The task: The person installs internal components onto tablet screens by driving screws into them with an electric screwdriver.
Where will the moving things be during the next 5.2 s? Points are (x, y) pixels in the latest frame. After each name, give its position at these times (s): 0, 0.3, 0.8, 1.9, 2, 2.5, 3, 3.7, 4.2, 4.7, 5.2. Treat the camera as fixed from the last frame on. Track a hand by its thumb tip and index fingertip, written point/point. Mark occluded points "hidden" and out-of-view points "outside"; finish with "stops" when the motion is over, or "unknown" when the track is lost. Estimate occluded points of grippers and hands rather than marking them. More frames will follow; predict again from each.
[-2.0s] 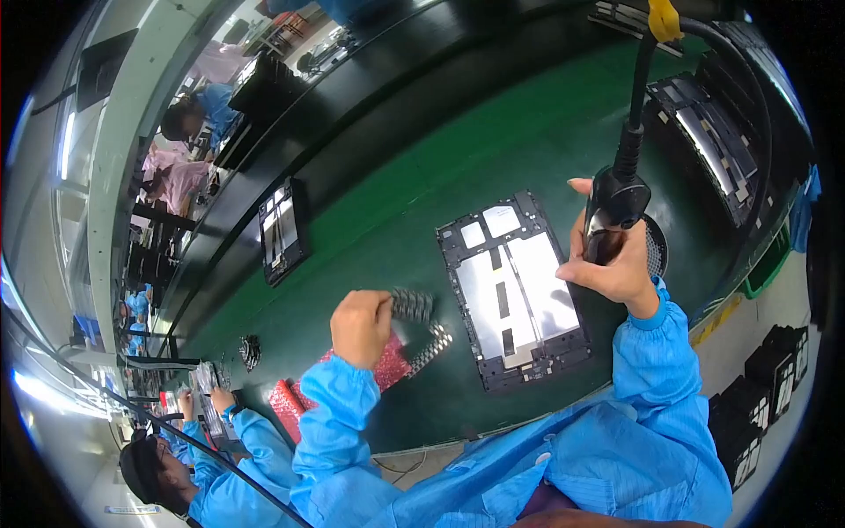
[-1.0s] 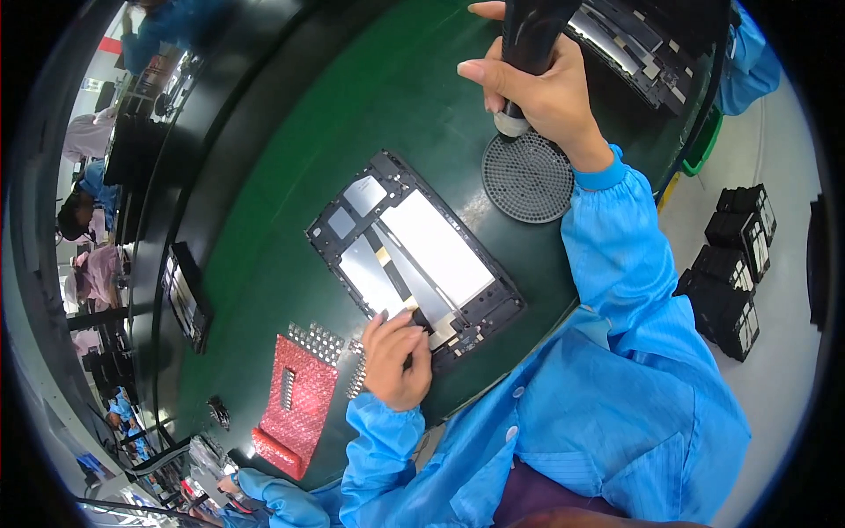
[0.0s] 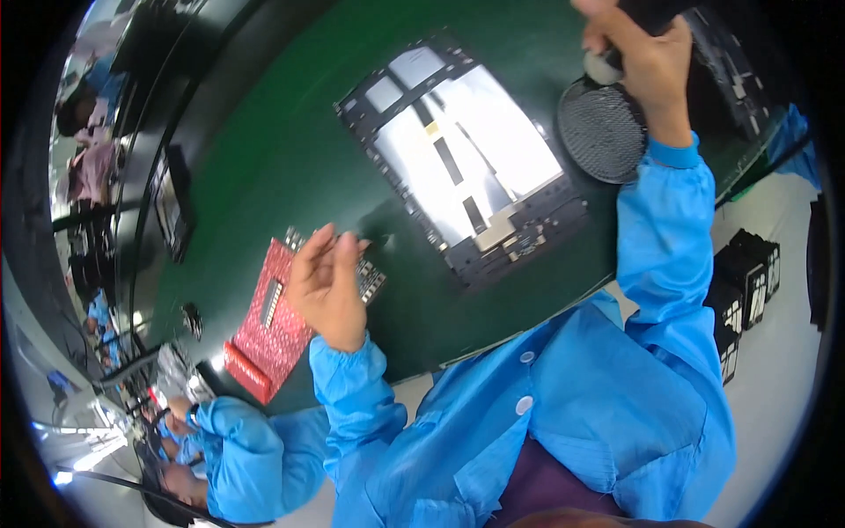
black electric screwdriver: (640, 20) (628, 13) (635, 14) (649, 13) (645, 17) (639, 18) (640, 21) (658, 11) outside (324, 34) (326, 44)
single-row strip of small circuit boards: (370, 282) (370, 282) (370, 282) (388, 279) (397, 285) (389, 287) (391, 289) (371, 291) stops
small circuit board: hidden hidden hidden hidden hidden hidden (388, 272) (342, 237) (373, 162) (381, 162) (382, 161)
left hand: (343, 240)/(328, 225) (368, 236)/(358, 228) (354, 259)/(341, 244) (399, 289)/(376, 272) (402, 286)/(382, 269) (402, 285)/(377, 268) (395, 285)/(380, 266) (354, 235)/(345, 230) (392, 152)/(386, 150) (402, 152)/(363, 121) (402, 155)/(355, 110)
right hand: (581, 2)/outside (582, 2)/outside (585, 2)/outside (592, 0)/outside (600, 2)/outside (595, 1)/outside (598, 4)/outside (596, 7)/outside (540, 28)/outside (285, 136)/(276, 75) (286, 142)/(283, 88)

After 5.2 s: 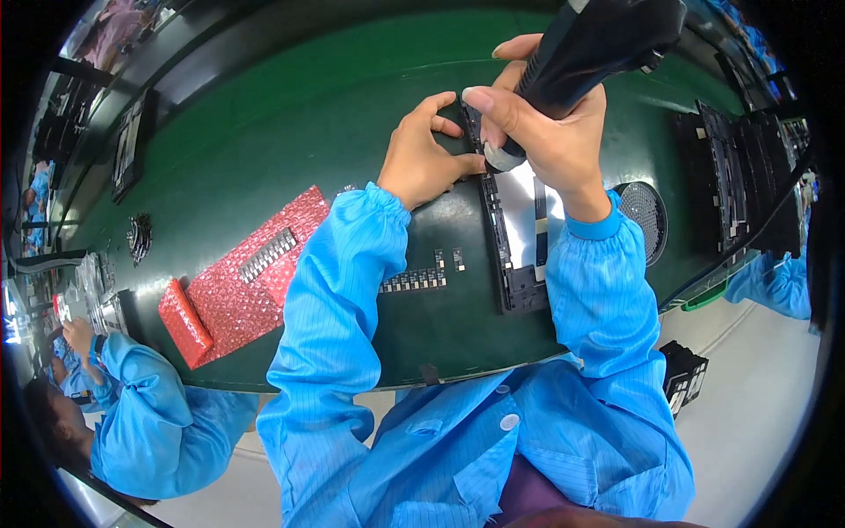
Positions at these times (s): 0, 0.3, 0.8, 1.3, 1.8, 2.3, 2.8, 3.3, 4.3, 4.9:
black electric screwdriver: (576, 63) (573, 66) (637, 85) (734, 179) (708, 156) (736, 176) (630, 98) (604, 87) (719, 215) (702, 321)
small circuit board: (485, 165) (489, 171) (496, 182) (496, 182) (496, 182) (496, 182) (496, 182) (496, 182) (496, 182) hidden
left hand: (479, 169)/(449, 107) (477, 170)/(452, 110) (479, 167)/(454, 92) (466, 180)/(463, 116) (461, 173)/(460, 112) (467, 172)/(460, 112) (487, 166)/(482, 121) (489, 170)/(483, 126) (497, 161)/(487, 110) (475, 338)/(473, 298)
right hand: (470, 96)/(494, 53) (464, 110)/(487, 70) (526, 99)/(554, 58) (693, 158)/(703, 148) (662, 139)/(677, 131) (688, 146)/(703, 136) (515, 121)/(546, 70) (495, 114)/(520, 73) (691, 253)/(696, 190) (665, 373)/(654, 327)

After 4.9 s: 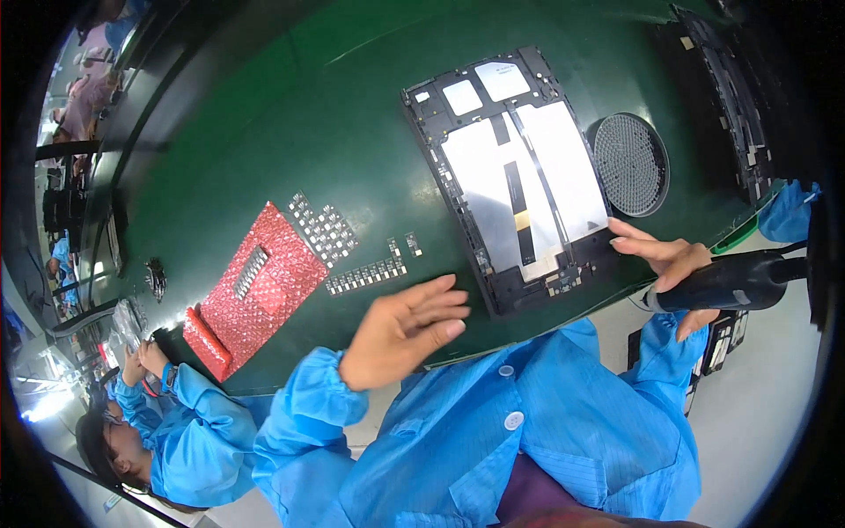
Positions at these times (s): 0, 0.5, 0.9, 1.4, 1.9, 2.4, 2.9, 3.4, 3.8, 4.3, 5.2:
black electric screwdriver: (726, 284) (746, 306) (636, 115) (630, 115) (619, 110) (606, 111) (582, 102) (723, 86) (717, 102) (730, 106) (729, 116)
tablet screen assembly: (512, 178) (509, 174) (281, 77) (243, 38) (213, 46) (200, 58) stops
tablet screen assembly: outside outside outside outside outside outside outside (508, 141) (521, 161) stops
single-row strip of small circuit boards: (366, 276) (366, 276) (366, 276) (366, 276) (366, 276) (366, 276) (366, 276) (366, 276) (366, 276) (380, 267) (410, 248)
small circuit board: (413, 244) (413, 244) (413, 244) (413, 244) (413, 244) (413, 244) (413, 244) (413, 244) (413, 244) (436, 224) hidden
left hand: (456, 321)/(456, 277) (453, 277)/(433, 251) (216, 137)/(206, 138) (270, 90)/(250, 81) (258, 79)/(255, 74) (438, 19)/outside (344, 20)/outside (495, 258)/(513, 216) (479, 263)/(476, 239) (438, 236)/(424, 215) (406, 256)/(396, 236)
right hand: (685, 349)/(665, 296) (684, 370)/(678, 338) (568, 224)/(534, 125) (550, 182)/(547, 121) (534, 166)/(537, 106) (529, 161)/(537, 113) (528, 152)/(539, 111) (651, 113)/(660, 33) (674, 116)/(666, 37) (683, 158)/(658, 44) (682, 117)/(679, 34)

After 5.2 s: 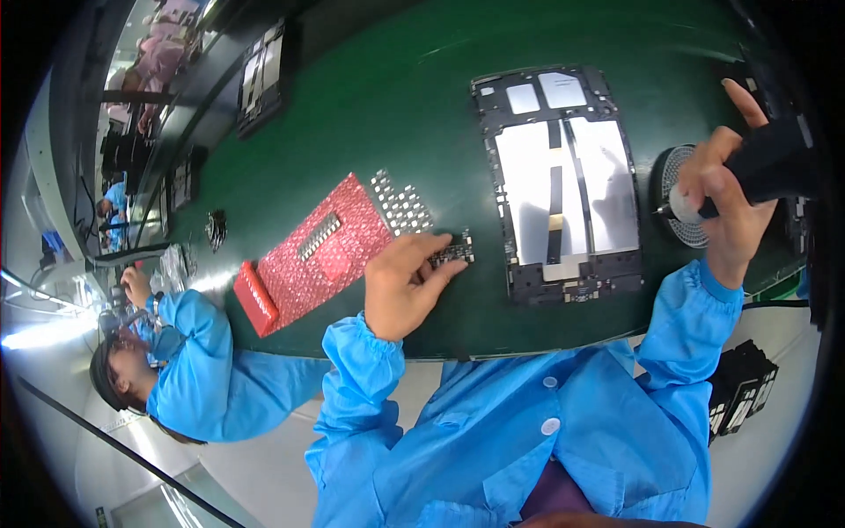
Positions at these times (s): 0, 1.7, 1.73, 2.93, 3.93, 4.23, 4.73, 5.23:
black electric screwdriver: (755, 169) (785, 172) (783, 171) (790, 190) (537, 69) (530, 48) (540, 49) (581, 91)
single-row strip of small circuit boards: (449, 256) (428, 258) (429, 256) hidden (456, 248) stops
small circuit board: hidden hidden hidden (503, 260) (512, 173) (510, 166) (504, 166) hidden
left hand: (446, 262)/(440, 243) (443, 249)/(439, 231) (443, 247)/(440, 229) (495, 265)/(498, 252) (512, 162)/(499, 158) (512, 160)/(504, 159) (510, 159)/(504, 158) (524, 164)/(516, 164)
right hand: (704, 167)/(716, 79) (741, 149)/(764, 126) (738, 145)/(762, 124) (758, 170)/(773, 126) (457, 145)/(480, 57) (453, 128)/(460, 51) (449, 102)/(467, 46) (482, 141)/(499, 91)

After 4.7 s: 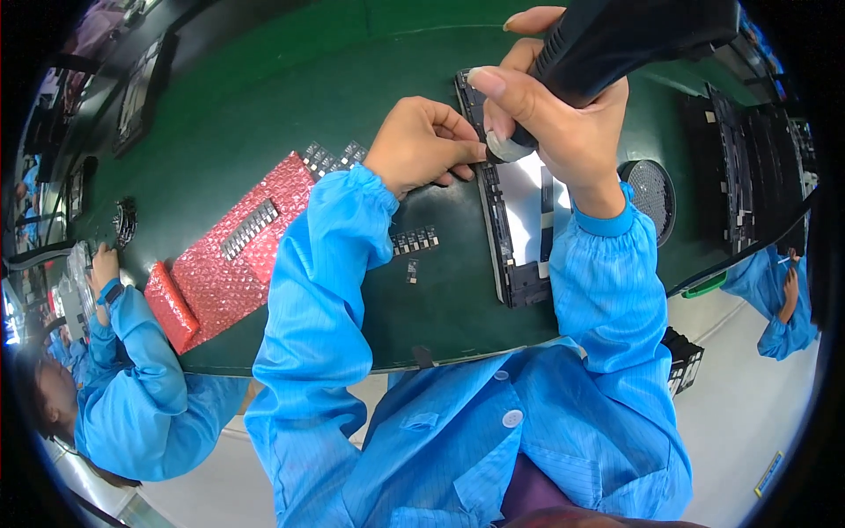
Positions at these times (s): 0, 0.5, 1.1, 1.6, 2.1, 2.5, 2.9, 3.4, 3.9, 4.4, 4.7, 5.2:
black electric screwdriver: (594, 53) (606, 99) (592, 91) (696, 146) (736, 171) (720, 143) (728, 150) (693, 100) (620, 53) (613, 55) (614, 69) (729, 155)
small circuit board: (486, 156) hidden hidden hidden (507, 154) stops
left hand: (482, 150)/(474, 148) (494, 156)/(485, 155) (485, 151)/(474, 151) (490, 152)/(483, 151) (465, 149)/(451, 137) (469, 159)/(455, 149) (470, 156)/(456, 152) (495, 133)/(485, 146) (496, 131)/(489, 148) (496, 130)/(490, 146) (494, 133)/(490, 148) (488, 134)/(477, 132)
right hand: (480, 75)/(509, 24) (486, 125)/(521, 78) (483, 119)/(511, 79) (697, 135)/(690, 120) (715, 148)/(729, 143) (692, 122)/(705, 119) (693, 119)/(708, 119) (611, 93)/(639, 39) (527, 85)/(567, 38) (538, 130)/(587, 78) (503, 114)/(543, 82) (699, 125)/(707, 104)

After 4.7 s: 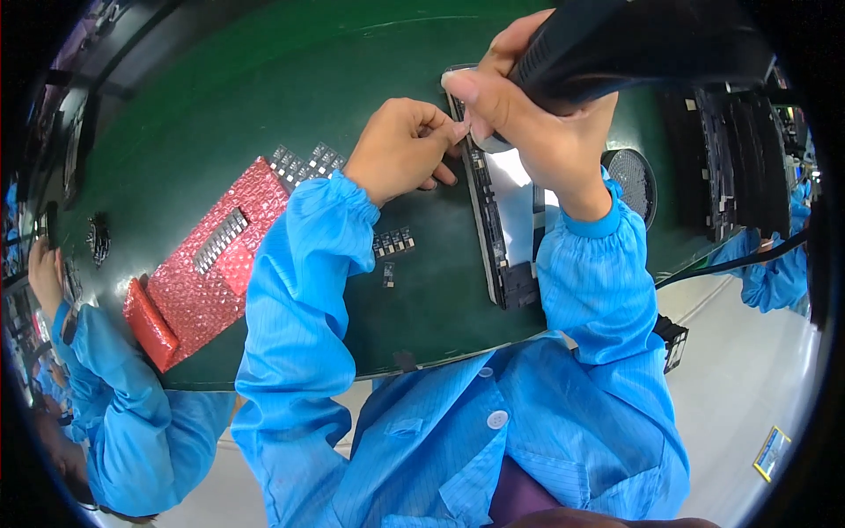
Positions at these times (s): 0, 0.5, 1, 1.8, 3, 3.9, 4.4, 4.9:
black electric screwdriver: (594, 55) (716, 146) (722, 172) (587, 152) (685, 132) (689, 154) (681, 147) (688, 153)
tablet screen assembly: (518, 195) (518, 195) (484, 116) outside stops
tablet screen assembly: hidden hidden (618, 3) outside (502, 175) (489, 176) stops
double-row panel of small circuit boards: (306, 164) (306, 164) (306, 164) (306, 164) (306, 164) (306, 164) (320, 177) (331, 149)
left hand: (462, 127)/(458, 142) (456, 128)/(443, 126) (487, 234)/(501, 192) (501, 25)/outside (483, 302)/(498, 261) (377, 286)/(374, 269) (325, 206)/(318, 170) (318, 206)/(307, 180)
right hand: (467, 109)/(512, 71) (684, 115)/(692, 93) (655, 142)/(681, 123) (549, 168)/(572, 138) (630, 116)/(644, 99) (643, 133)/(655, 105) (630, 130)/(643, 101) (635, 132)/(648, 102)

